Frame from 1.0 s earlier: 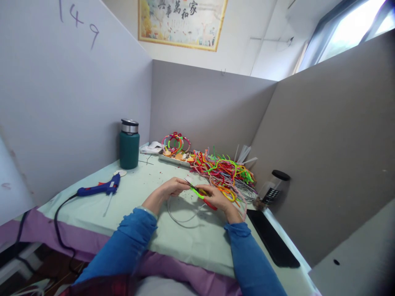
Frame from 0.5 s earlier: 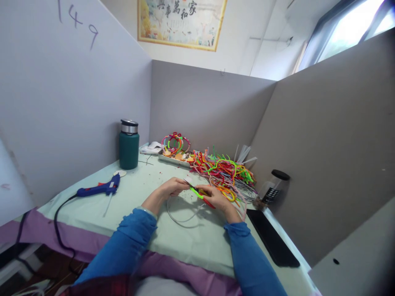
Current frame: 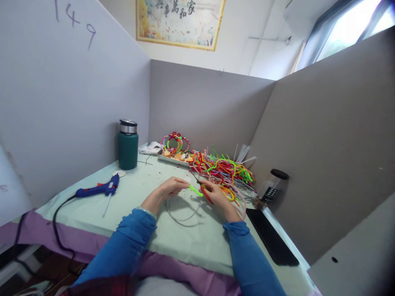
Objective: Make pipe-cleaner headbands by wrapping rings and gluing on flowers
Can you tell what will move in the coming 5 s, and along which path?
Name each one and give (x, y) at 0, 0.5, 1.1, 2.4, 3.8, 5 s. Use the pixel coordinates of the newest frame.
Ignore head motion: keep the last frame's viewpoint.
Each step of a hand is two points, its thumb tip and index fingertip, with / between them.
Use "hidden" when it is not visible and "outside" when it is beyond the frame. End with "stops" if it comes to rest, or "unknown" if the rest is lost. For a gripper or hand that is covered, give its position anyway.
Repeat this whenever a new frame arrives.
gray headband ring with green wrap: (184, 204) (185, 200) (185, 194) (185, 203) (185, 206) (184, 190)
left hand: (191, 186)/(189, 187) (190, 182)/(187, 183) (186, 178)/(183, 178) (190, 186)/(190, 186) (192, 184)/(186, 191) (183, 173)/(182, 178)
right hand: (201, 190)/(198, 183) (209, 191)/(208, 188) (193, 187)/(193, 189) (193, 185)/(192, 188) (191, 187)/(190, 190) (192, 190)/(190, 191)

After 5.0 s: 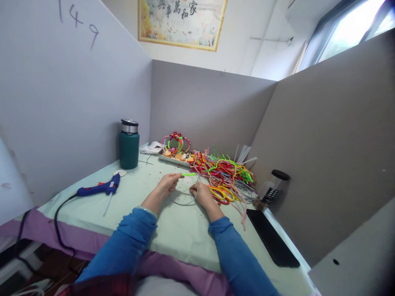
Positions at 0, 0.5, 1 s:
pink pipe cleaner: hidden (210, 173) (232, 174)
right hand: (192, 190)/(190, 191) (209, 178)/(207, 180) (222, 173)/(216, 172)

